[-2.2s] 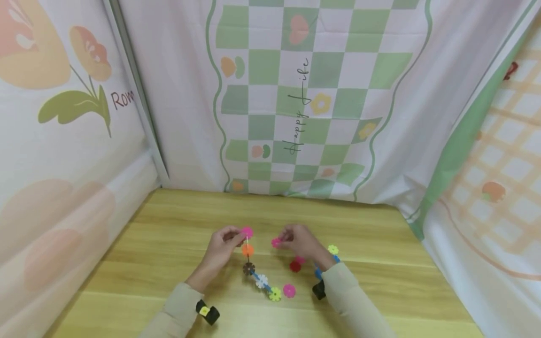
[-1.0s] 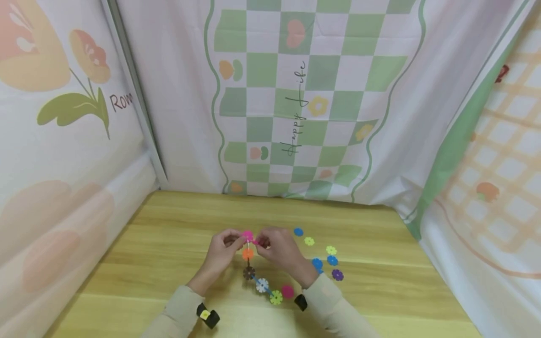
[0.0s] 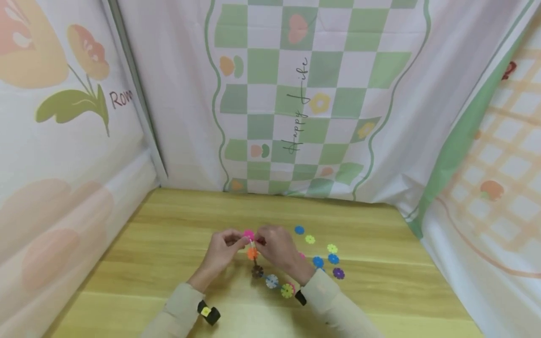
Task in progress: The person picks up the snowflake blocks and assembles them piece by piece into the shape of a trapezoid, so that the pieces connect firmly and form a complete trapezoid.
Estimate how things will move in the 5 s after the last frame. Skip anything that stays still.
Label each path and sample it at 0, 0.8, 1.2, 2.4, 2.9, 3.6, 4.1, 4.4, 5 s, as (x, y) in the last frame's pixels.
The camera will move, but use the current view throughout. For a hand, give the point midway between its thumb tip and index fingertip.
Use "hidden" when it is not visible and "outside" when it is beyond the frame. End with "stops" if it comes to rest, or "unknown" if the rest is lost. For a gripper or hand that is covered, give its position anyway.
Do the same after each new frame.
multicolored snowflake block chain: (257, 271) (254, 265) (250, 254) (256, 251) (259, 254) (263, 257) (269, 259) (267, 254) (255, 248)
pink snowflake block: (255, 239) (244, 234) (240, 229) (250, 238) (253, 241) (256, 245) (257, 246) (255, 243) hidden
pink snowflake block: (292, 288) (289, 279) (287, 274) (273, 241) (266, 241) (265, 244) (265, 245) (263, 242) (249, 232)
left hand: (260, 239) (263, 238) (256, 231) (263, 238) (266, 240) (268, 244) (275, 247) (275, 246) (261, 233)
right hand: (267, 241) (295, 253) (301, 275) (284, 242) (279, 242) (279, 244) (278, 246) (278, 244) (307, 258)

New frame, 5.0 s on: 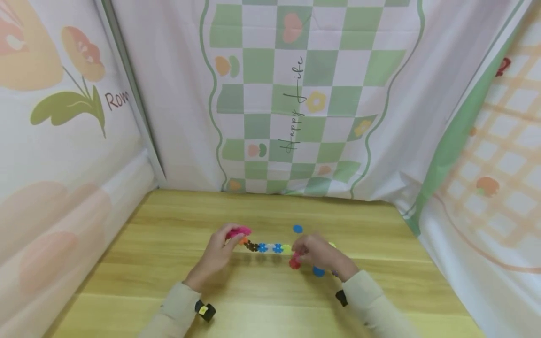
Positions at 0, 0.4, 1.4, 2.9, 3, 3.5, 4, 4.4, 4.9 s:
multicolored snowflake block chain: (253, 247) (251, 246) (258, 253) (259, 260) stops
red snowflake block: (294, 264) (293, 265) (275, 239) (258, 244) stops
pink snowflake block: (298, 258) (298, 258) (298, 258) (298, 258) (298, 258) (298, 258) (297, 253) (283, 242) (268, 246)
left hand: (259, 232) (256, 230) (264, 237) (270, 245) stops
right hand: (305, 256) (303, 265) (286, 236) (272, 240) (271, 243) (305, 249) (307, 251) (294, 243) (280, 245)

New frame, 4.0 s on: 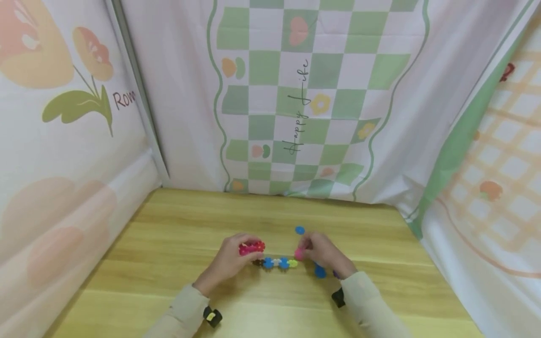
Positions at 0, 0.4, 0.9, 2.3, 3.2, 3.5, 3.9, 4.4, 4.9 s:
pink snowflake block: (300, 254) (287, 244) (271, 246) (263, 245) stops
blue snowflake block: (300, 230) (300, 230) (300, 230) (300, 230) (293, 231) (283, 236) (276, 243) (271, 246) (270, 246)
right hand: (310, 252) (296, 244) (283, 246) (305, 226) (305, 228) (295, 233) (289, 239) (285, 242) (283, 242)

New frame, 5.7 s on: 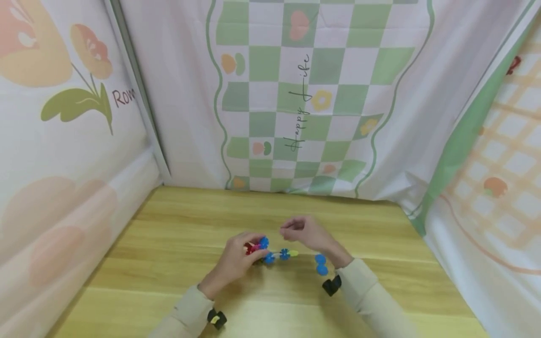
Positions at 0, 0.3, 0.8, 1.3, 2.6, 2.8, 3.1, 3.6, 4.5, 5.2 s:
yellow-green snowflake block: (312, 237) (312, 237) (311, 236) (306, 233) (267, 236) (265, 237) (264, 239) (268, 237) stops
blue snowflake block: (320, 259) (320, 259) (320, 259) (320, 259) (320, 259) (320, 259) (320, 259) (320, 259) (320, 259) (318, 247)
right hand: (293, 231) (319, 226) (324, 238) (320, 233) (279, 237) (279, 237) (278, 239) (315, 234) (330, 258) (330, 246)

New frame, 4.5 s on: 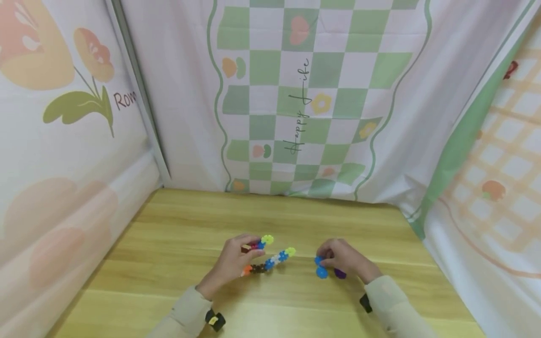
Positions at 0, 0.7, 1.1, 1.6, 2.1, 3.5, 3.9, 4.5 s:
multicolored snowflake block chain: (259, 269) (259, 268) (259, 268) (259, 267) (259, 263) (263, 256) (264, 258) (272, 265)
blue snowflake block: (320, 261) (317, 250) (304, 236) (282, 235) (277, 239) (269, 238) (267, 230) (270, 226)
left hand: (276, 245) (276, 246) (276, 246) (276, 247) (277, 248) (283, 240) (282, 233) (285, 229)
right hand: (329, 260) (329, 248) (317, 236) (294, 233) (290, 237) (298, 233) (332, 251) (330, 272)

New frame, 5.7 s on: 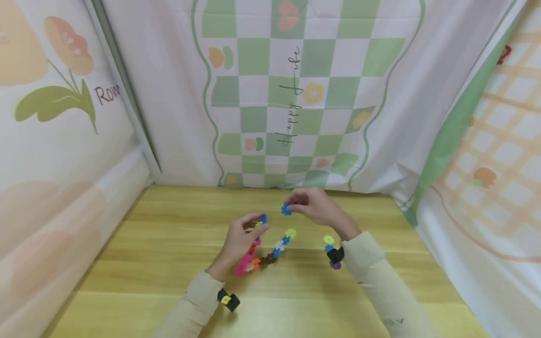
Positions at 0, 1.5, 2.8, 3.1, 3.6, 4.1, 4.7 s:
multicolored snowflake block chain: (266, 260) (264, 267) (264, 271) stops
red snowflake block: (251, 251) hidden hidden hidden (251, 257) (249, 256) (250, 264)
pink snowflake block: (256, 242) (255, 246) (254, 248) (255, 250) (255, 249) (253, 247) (252, 254)
yellow-green snowflake block: (259, 223) hidden hidden hidden hidden hidden (256, 238)
blue snowflake block: (264, 219) (263, 223) (263, 224) (264, 226) hidden hidden (258, 228)
blue snowflake block: (287, 209) (266, 216) (266, 217) (267, 220) (267, 218) (263, 215) (262, 221)
right hand: (298, 208) (277, 213) (277, 214) (277, 217) (322, 220) (345, 262) (344, 267)

